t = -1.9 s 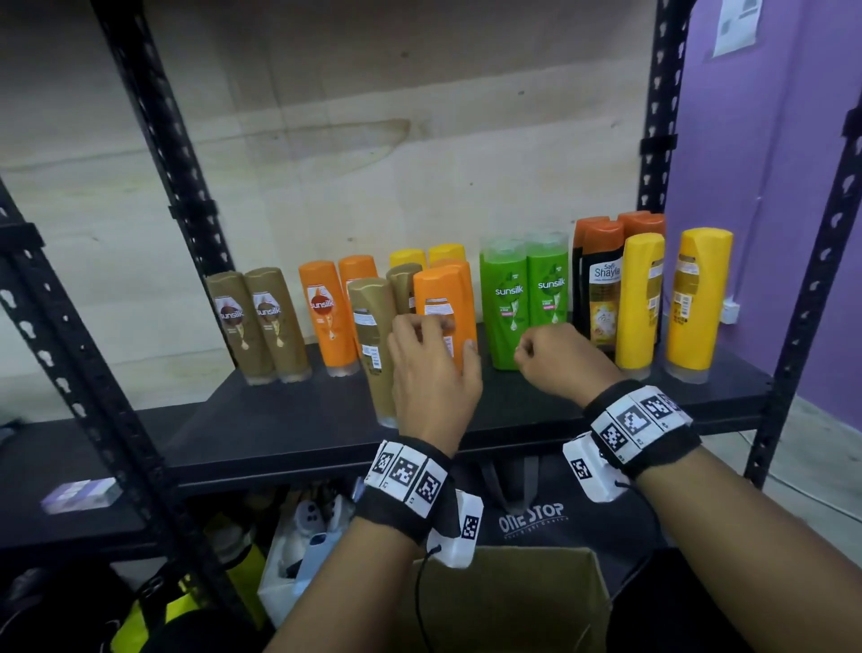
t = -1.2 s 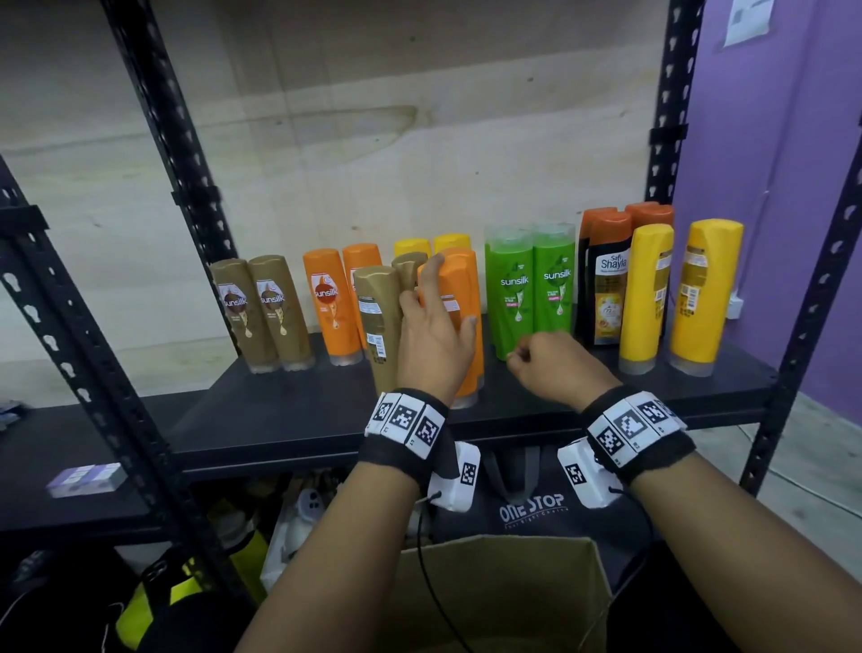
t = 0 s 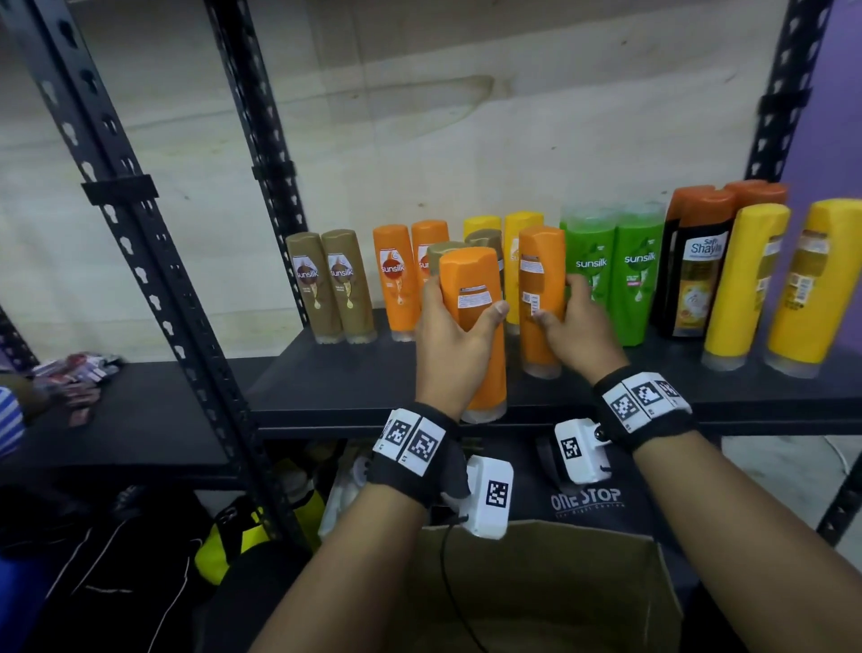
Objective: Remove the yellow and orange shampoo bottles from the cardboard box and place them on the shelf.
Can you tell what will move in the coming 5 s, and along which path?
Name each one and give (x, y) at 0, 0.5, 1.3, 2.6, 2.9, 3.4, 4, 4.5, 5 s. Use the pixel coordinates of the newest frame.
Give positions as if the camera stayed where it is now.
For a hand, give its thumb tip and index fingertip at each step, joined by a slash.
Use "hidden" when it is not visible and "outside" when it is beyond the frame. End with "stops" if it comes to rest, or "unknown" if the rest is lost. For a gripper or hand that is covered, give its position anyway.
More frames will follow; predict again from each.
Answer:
orange Sunsilk bottle: (475, 334) (557, 323) (604, 307) (614, 289) (610, 278) stops
orange Sunsilk bottle: (543, 302) (617, 298) (660, 305) (653, 291) stops
gold Sunsilk bottle: (436, 259) (436, 259) (436, 259) (436, 259) (436, 259) (436, 259) (446, 314) (440, 313) (451, 319)
gold Sunsilk bottle: (486, 242) (486, 242) (486, 242) (486, 242) (486, 242) (486, 242) (486, 242) (472, 298) (502, 307)
left hand: (502, 299)/(463, 273) (578, 294)/(542, 270) (602, 316)/(571, 286) (597, 357)/(585, 343) (560, 347)/(544, 360) (465, 346)/(437, 355) (472, 349)/(439, 323) (463, 345)/(428, 320) (473, 351)/(440, 325)
right hand: (536, 310)/(559, 279) (604, 307)/(626, 272) (642, 359)/(667, 316) (649, 341)/(669, 333) (603, 344)/(603, 352) (517, 358)/(517, 361) (484, 330)/(513, 284) (483, 332)/(503, 306) (501, 336)/(518, 306)

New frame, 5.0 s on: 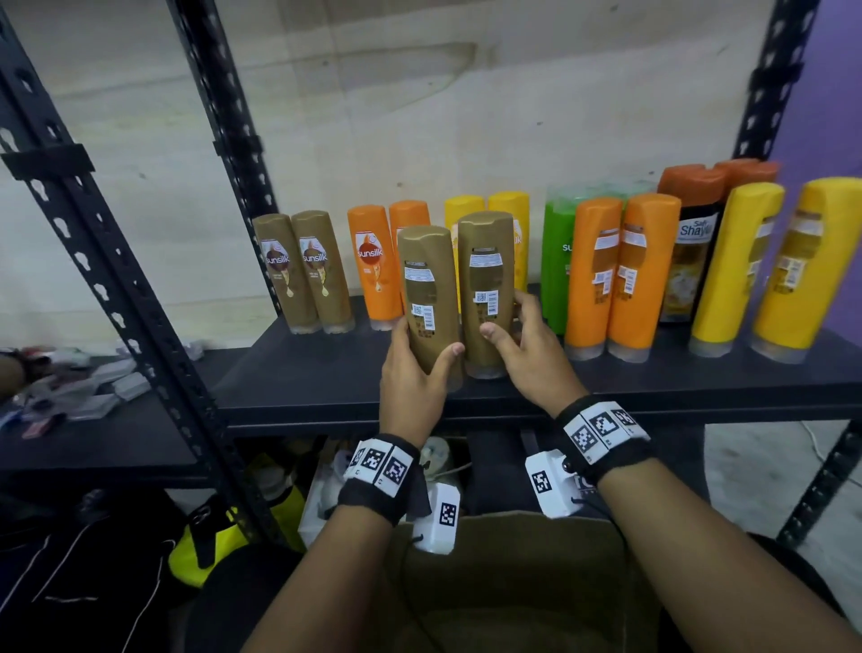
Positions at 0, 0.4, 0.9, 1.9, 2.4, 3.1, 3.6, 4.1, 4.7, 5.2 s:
gold Sunsilk bottle: (431, 307) (479, 308) (585, 312) (612, 293) stops
gold Sunsilk bottle: (486, 295) (559, 303) (671, 300) (671, 293) stops
yellow Sunsilk bottle: (735, 269) (735, 269) (735, 269) (735, 269) (735, 269) (735, 269) (734, 261) (745, 276) (744, 276) (750, 284)
yellow Sunsilk bottle: (808, 269) (808, 269) (808, 269) (808, 269) (808, 269) (808, 269) (813, 266) (861, 285) outside outside
left hand: (456, 341)/(420, 313) (509, 344)/(463, 312) (607, 352)/(557, 316) (632, 336)/(575, 299) (607, 356)/(594, 339) (779, 312)/(736, 246) (743, 319)/(708, 262) (752, 340)/(713, 280) (781, 303)/(731, 269) (791, 302)/(748, 270)
right hand: (485, 324)/(503, 293) (555, 326)/(569, 300) (664, 329)/(685, 297) (653, 321)/(684, 293) (674, 335)/(693, 315) (846, 327)/outside (789, 317)/(821, 295) (817, 342)/(857, 310) (846, 301)/outside outside

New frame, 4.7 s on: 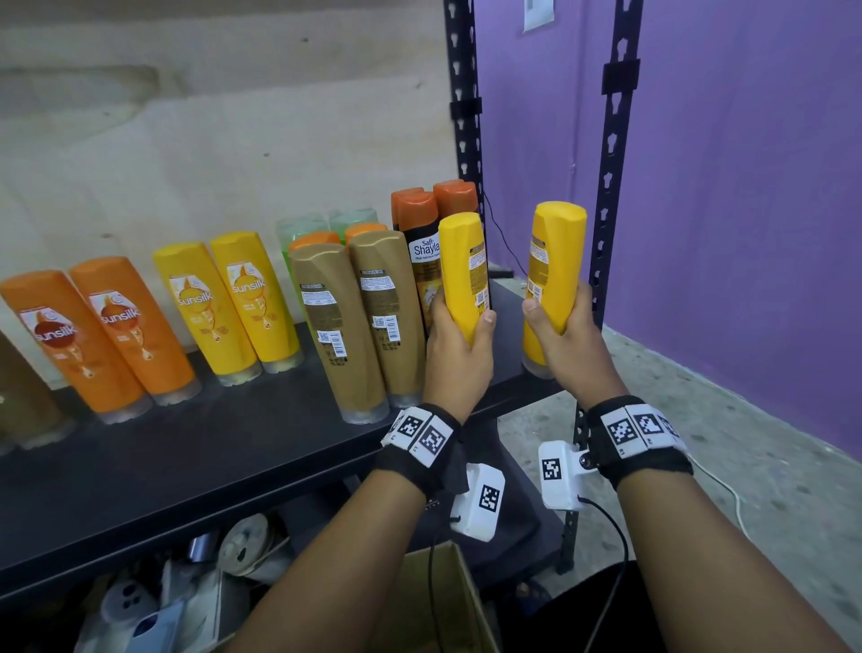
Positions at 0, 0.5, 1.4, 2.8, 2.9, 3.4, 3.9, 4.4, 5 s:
yellow Sunsilk bottle: (465, 287) (448, 302) (173, 386) (178, 380) (177, 379) (174, 381) (167, 385) stops
yellow Sunsilk bottle: (552, 287) (548, 286) (270, 352) (243, 367) (240, 366) (238, 366) (243, 363) (234, 367) (215, 375)
left hand: (488, 309)/(451, 284) (470, 316)/(439, 290) (194, 391)/(166, 364) (118, 386)/(180, 364) (118, 387)/(178, 364) (126, 391)/(175, 361) (197, 392)/(177, 371) (193, 393)/(177, 373) (194, 370)/(134, 322)
right hand: (528, 299)/(554, 278) (526, 284)/(535, 269) (246, 346)/(265, 327) (231, 380)/(260, 357) (227, 385)/(266, 359) (220, 395)/(268, 358) (238, 386)/(269, 362) (237, 383)/(270, 347) (214, 381)/(229, 264)

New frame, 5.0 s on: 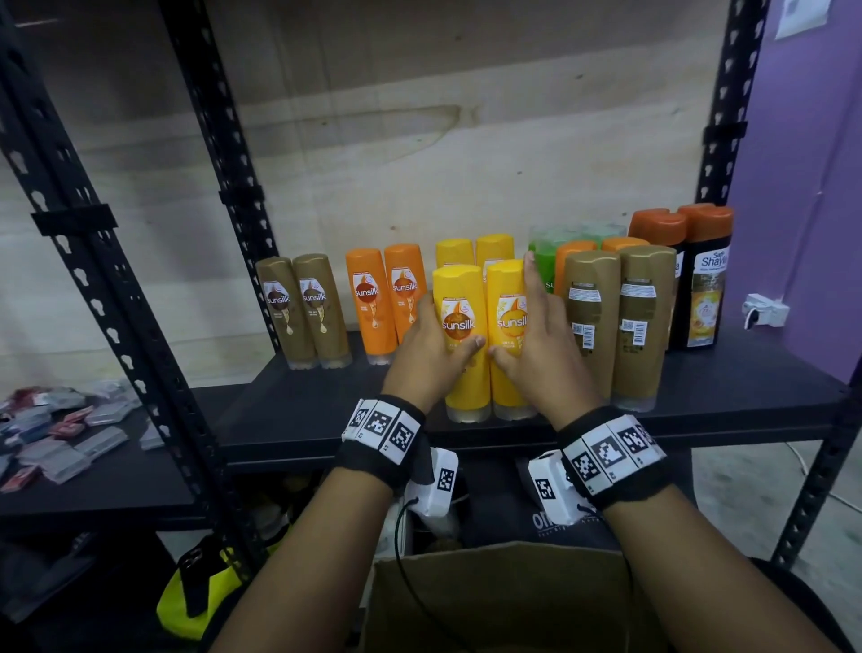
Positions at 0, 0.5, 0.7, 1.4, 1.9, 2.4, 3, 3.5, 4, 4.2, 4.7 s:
gold Sunsilk bottle: (593, 323) (593, 323) (593, 323) (593, 323) (593, 323) (593, 323) (593, 323) (593, 323) (591, 329) (587, 331) (527, 334)
gold Sunsilk bottle: (642, 327) (642, 327) (642, 327) (642, 327) (642, 327) (642, 327) (642, 327) (642, 327) (639, 327) (638, 328) (598, 332)
yellow Sunsilk bottle: (462, 343) (459, 325) (458, 318) (458, 309) stops
yellow Sunsilk bottle: (509, 339) (498, 318) (494, 309) (491, 299) (492, 297) (496, 296) (512, 294) stops
left hand: (481, 334)/(443, 292) (475, 317)/(442, 286) (473, 310)/(443, 281) (470, 300)/(441, 272) (469, 300)/(442, 272) (462, 313)/(449, 293) (494, 344)/(485, 357) (581, 359)/(556, 338) (603, 370)/(565, 335) (600, 370)/(565, 339) (542, 371)/(512, 344)
right hand: (491, 346)/(538, 259) (485, 321)/(520, 247) (487, 314)/(517, 242) (488, 308)/(512, 238) (488, 305)/(514, 238) (489, 321)/(515, 268) (526, 355)/(525, 362) (661, 362)/(662, 359) (629, 366)/(655, 324) (630, 368)/(655, 332) (590, 368)/(613, 337)

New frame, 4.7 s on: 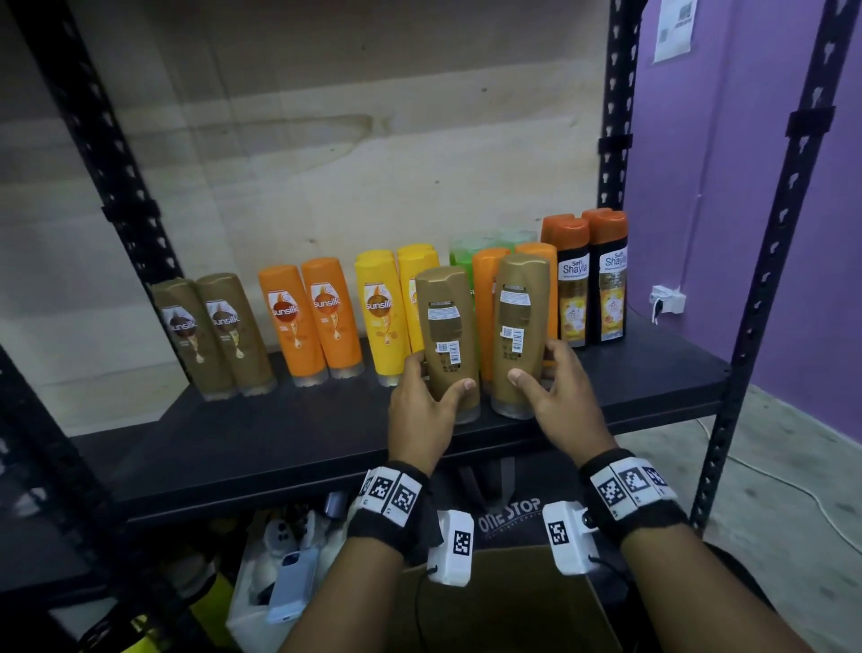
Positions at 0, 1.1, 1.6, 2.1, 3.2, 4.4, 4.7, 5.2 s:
orange Sunsilk bottle: (486, 310) (486, 310) (486, 310) (486, 310) (500, 313) (495, 337) (495, 335) (471, 351)
orange Sunsilk bottle: (545, 283) (545, 283) (545, 283) (545, 283) (536, 311) (554, 326) (554, 324) (542, 332)
gold Sunsilk bottle: (450, 343) (388, 340) stops
gold Sunsilk bottle: (519, 335) (437, 333) (433, 328) stops
left hand: (468, 378)/(437, 354) (406, 372)/(377, 352) (405, 367)/(376, 344) (397, 384)/(384, 383) (506, 360)/(478, 327) (505, 343)/(473, 319) (509, 328)/(488, 313) (493, 330)/(475, 318)
right hand: (513, 371)/(532, 340) (436, 371)/(454, 346) (431, 369)/(450, 346) (455, 383)/(461, 369) (528, 355)/(547, 328) (537, 337)/(562, 312) (539, 319)/(549, 306) (529, 316)/(533, 312)

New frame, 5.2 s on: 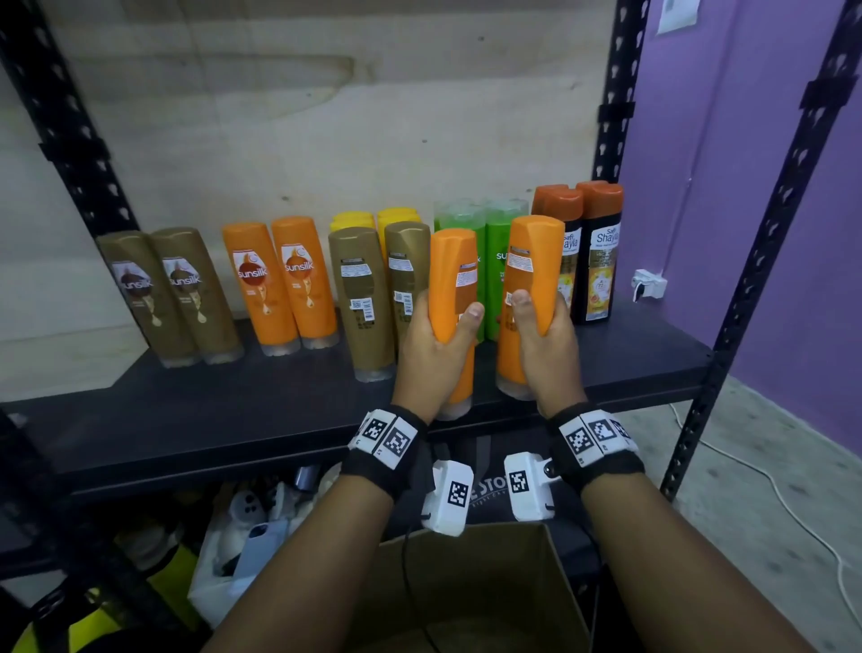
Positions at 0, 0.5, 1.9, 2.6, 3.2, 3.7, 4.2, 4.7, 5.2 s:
orange Sunsilk bottle: (453, 323) (335, 324) (204, 345) (199, 348) (211, 347) (209, 347) (206, 348) (216, 346) (237, 318)
orange Sunsilk bottle: (529, 307) (425, 312) (282, 339) (279, 338) (281, 338) (274, 339) (275, 341) (274, 339) (284, 311)
left hand: (477, 302)/(458, 289) (359, 301)/(341, 285) (232, 330)/(205, 311) (163, 338)/(203, 321) (242, 351)/(211, 330) (246, 358)/(210, 333) (232, 336)/(184, 292) (238, 332)/(183, 280) (254, 307)/(209, 269)
right hand: (517, 290)/(520, 285) (413, 294)/(416, 291) (271, 342)/(277, 328) (259, 358)/(287, 329) (262, 355)/(283, 324) (252, 357)/(279, 325) (243, 328)/(296, 252) (250, 320)/(274, 238) (269, 292)/(287, 223)

